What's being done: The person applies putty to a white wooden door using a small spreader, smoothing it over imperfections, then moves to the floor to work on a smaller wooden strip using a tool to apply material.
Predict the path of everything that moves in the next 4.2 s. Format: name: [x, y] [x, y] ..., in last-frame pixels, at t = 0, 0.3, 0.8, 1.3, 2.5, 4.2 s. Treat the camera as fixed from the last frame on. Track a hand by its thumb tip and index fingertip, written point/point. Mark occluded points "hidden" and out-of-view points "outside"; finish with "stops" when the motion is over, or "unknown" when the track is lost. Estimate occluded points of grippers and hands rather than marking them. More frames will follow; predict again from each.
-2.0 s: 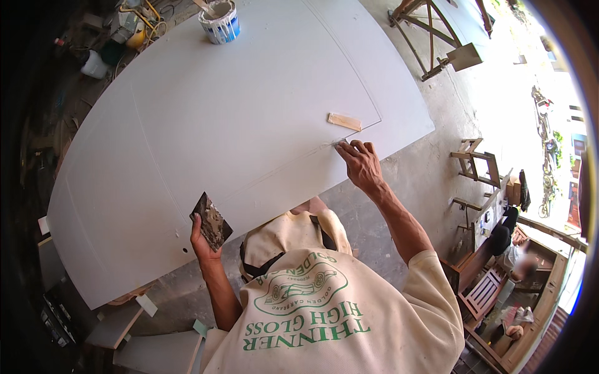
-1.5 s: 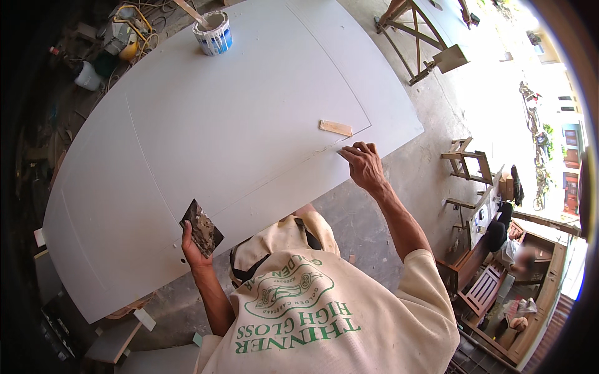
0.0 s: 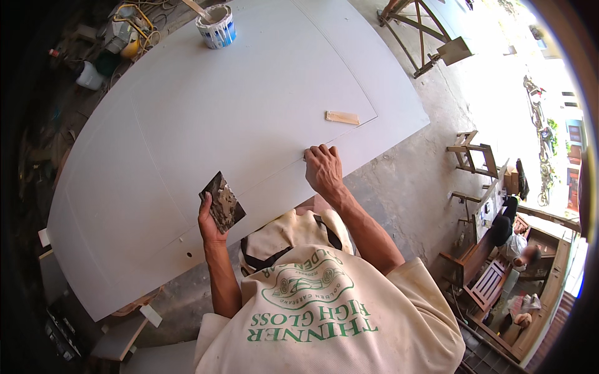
large putty-smeared metal scraper plate: [223, 202] [220, 204] [244, 196] [251, 196] [253, 190] [304, 180]
small metal putty spreader: [307, 154] [358, 136] [372, 124] [364, 132] [372, 122] [293, 141]
left hand: [206, 194]/[215, 183] [206, 195]/[213, 185] [228, 185]/[233, 176] [235, 186]/[241, 175] [236, 180]/[244, 172] [289, 169]/[290, 156]
right hand: [312, 159]/[310, 157] [362, 145]/[357, 135] [379, 135]/[372, 124] [370, 143]/[363, 131] [372, 130]/[371, 120] [306, 144]/[303, 148]

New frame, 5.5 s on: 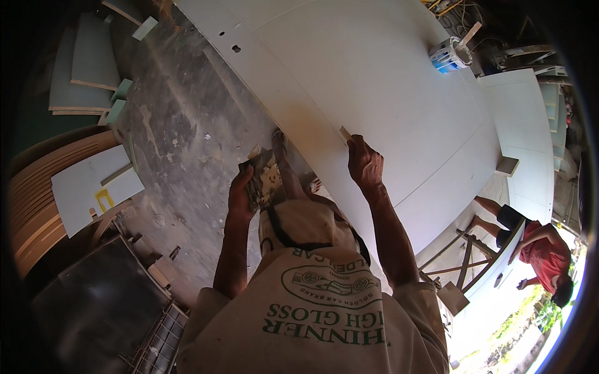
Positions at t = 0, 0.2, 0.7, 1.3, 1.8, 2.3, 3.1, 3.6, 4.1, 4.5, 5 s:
large putty-smeared metal scraper plate: [263, 180] [262, 183] [265, 185] [274, 183] [276, 181] [306, 183] [344, 205] [301, 167] [257, 177] [266, 172] [273, 173]
small metal putty spreader: [256, 153] [253, 156] [255, 159] [268, 155] [272, 153] [309, 150] [364, 181] [317, 143] [264, 150] [261, 142] [268, 144]
small flat wooden strip: [346, 135] [342, 135] [352, 151] [375, 196] [385, 213] [415, 215] [368, 210] [364, 191] [337, 139] [339, 141] [363, 177]
left hand: [249, 168]/[259, 161] [247, 172]/[256, 164] [249, 173]/[260, 166] [261, 169]/[272, 161] [263, 167]/[274, 160] [298, 163]/[311, 158] [347, 184]/[353, 188] [295, 147]/[307, 142] [247, 162]/[258, 154] [252, 156]/[263, 147] [259, 158]/[270, 150]
right hand: [352, 144]/[355, 142] [347, 142]/[350, 141] [358, 159]/[360, 158] [382, 204]/[386, 198] [390, 222]/[393, 217] [415, 220]/[413, 220] [367, 227]/[376, 218] [368, 203]/[371, 202] [346, 149]/[347, 150] [348, 153]/[349, 152] [371, 188]/[373, 189]

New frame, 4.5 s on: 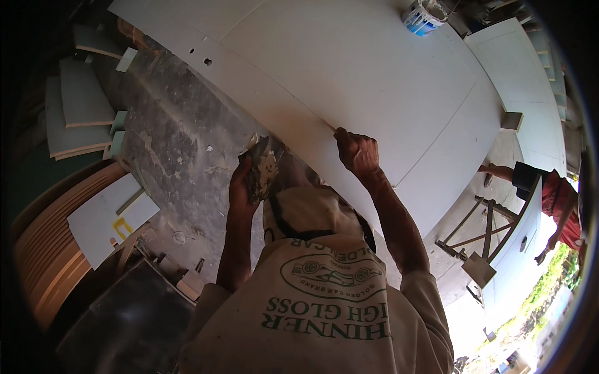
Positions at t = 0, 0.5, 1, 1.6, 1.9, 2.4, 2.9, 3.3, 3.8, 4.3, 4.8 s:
large putty-smeared metal scraper plate: [263, 172] [270, 172] [277, 171] [281, 172] [321, 182] [349, 193] [284, 145] [248, 102] [232, 81] [242, 91] [242, 93]
small metal putty spreader: [253, 144] [260, 145] [275, 143] [281, 142] [333, 150] [402, 188] [391, 216] [360, 157] [372, 184] [400, 197] [403, 200]
small flat wooden strip: [330, 127] [363, 159] [389, 189] [409, 196] [413, 212] [417, 216] stops
left hand: [246, 160]/[255, 149] [253, 160]/[263, 150] [263, 157]/[273, 147] [268, 156]/[280, 147] [317, 161]/[331, 155] [354, 171]/[366, 167] [284, 122]/[300, 120] [252, 80]/[268, 80] [235, 59]/[255, 60] [247, 68]/[264, 71] [246, 71]/[264, 74]
right hand: [341, 137]/[342, 136] [372, 168]/[374, 169] [395, 196]/[399, 190] [413, 203]/[414, 205] [414, 215]/[424, 209] [400, 197]/[402, 188] [391, 220]/[392, 218] [353, 157]/[354, 155] [371, 181]/[371, 181] [401, 194]/[400, 198] [403, 198]/[400, 200]

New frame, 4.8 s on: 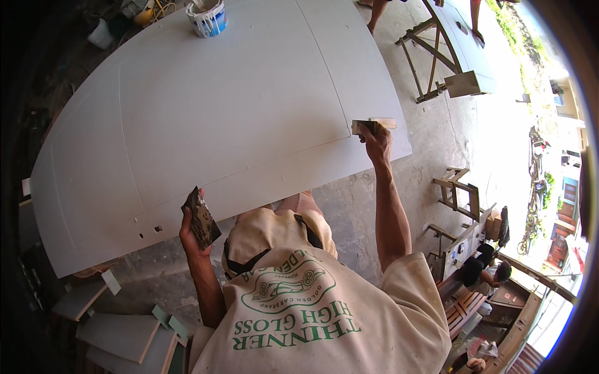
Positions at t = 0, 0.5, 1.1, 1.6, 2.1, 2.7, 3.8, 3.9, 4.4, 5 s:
large putty-smeared metal scraper plate: [201, 219] [200, 221] [176, 251] [182, 218] [220, 206] [323, 202] [352, 204] [347, 214] [311, 233] [230, 265]
small metal putty spreader: [363, 127] [348, 130] [245, 180] [290, 168] [250, 183] [351, 195] [361, 219] [355, 209] [320, 223] hidden
left hand: [184, 208]/[193, 191] [183, 212]/[190, 195] [158, 243]/[159, 226] [165, 213]/[172, 200] [206, 196]/[218, 187] [321, 187]/[327, 180] [350, 201]/[344, 201] [348, 208]/[342, 210] [304, 223]/[305, 224] [252, 275]/[237, 264]
right hand: [361, 126]/[362, 129] [344, 130]/[345, 133] [244, 182]/[247, 181] [291, 177]/[289, 176] [261, 199]/[250, 183] [349, 219]/[350, 203] [358, 232]/[362, 221] [355, 224]/[357, 213] [326, 226]/[321, 218] [235, 245]/[217, 244]

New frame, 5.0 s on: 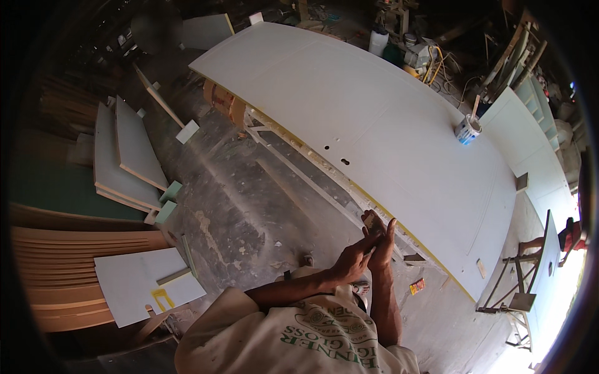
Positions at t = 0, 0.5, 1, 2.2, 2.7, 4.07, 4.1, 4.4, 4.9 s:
large putty-smeared metal scraper plate: [374, 226] [329, 214] [309, 209] [296, 239] [318, 243] [316, 247] [313, 243] [238, 227] [193, 209]
small metal putty spreader: hidden hidden [314, 206] [364, 223] [470, 291] [380, 216] [360, 212] [251, 183] [194, 189]
small flat wooden strip: [481, 268] [481, 268] [481, 268] [481, 268] [481, 268] [362, 208] [341, 204] [220, 197] [179, 183]
left hand: [373, 249]/[379, 231] [330, 220]/[334, 199] [309, 204]/[312, 195] [300, 223]/[309, 225] [318, 229]/[326, 229] [325, 220]/[326, 215] [319, 216]/[322, 210] [235, 202]/[244, 200] [194, 186]/[200, 188]
right hand: [395, 222]/[372, 212] [342, 202]/[332, 200] [317, 219]/[315, 213] [363, 227]/[361, 228] [470, 290]/[471, 289] [370, 220]/[373, 213] [351, 215]/[355, 209] [254, 191]/[252, 188] [209, 191]/[197, 185]

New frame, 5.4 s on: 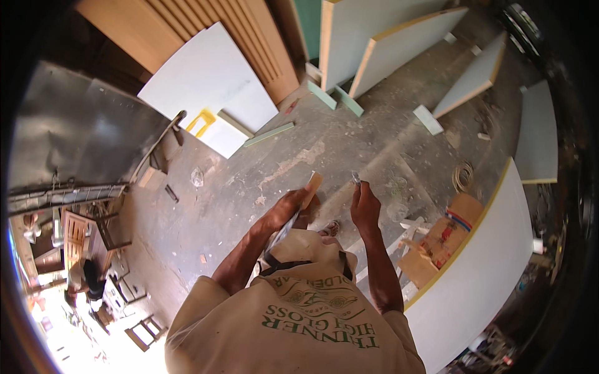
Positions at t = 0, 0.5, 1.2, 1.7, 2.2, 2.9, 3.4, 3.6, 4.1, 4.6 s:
large putty-smeared metal scraper plate: [284, 231] [281, 155] [295, 180] [294, 166] [285, 158] stops
small metal putty spreader: [356, 178] [280, 117] [283, 124] [298, 133] stops
small flat wooden strip: [313, 184] [277, 108] [272, 178] [278, 169] [272, 157] [260, 163] stops
red-handled utility knife: [291, 106] [291, 106] [291, 106] [291, 106] [300, 102] [271, 145] [266, 154] stops
left hand: [315, 195]/[318, 205] [279, 123]/[283, 125] [276, 182]/[281, 183] [282, 172]/[284, 174] [279, 161]/[278, 162] [267, 163]/[265, 162] stops
right hand: [355, 191]/[357, 187] [302, 126]/[296, 120] [294, 124]/[294, 122] [305, 130]/[304, 128] [296, 101]/[299, 95] [275, 145]/[267, 143] [270, 155]/[263, 155] stops

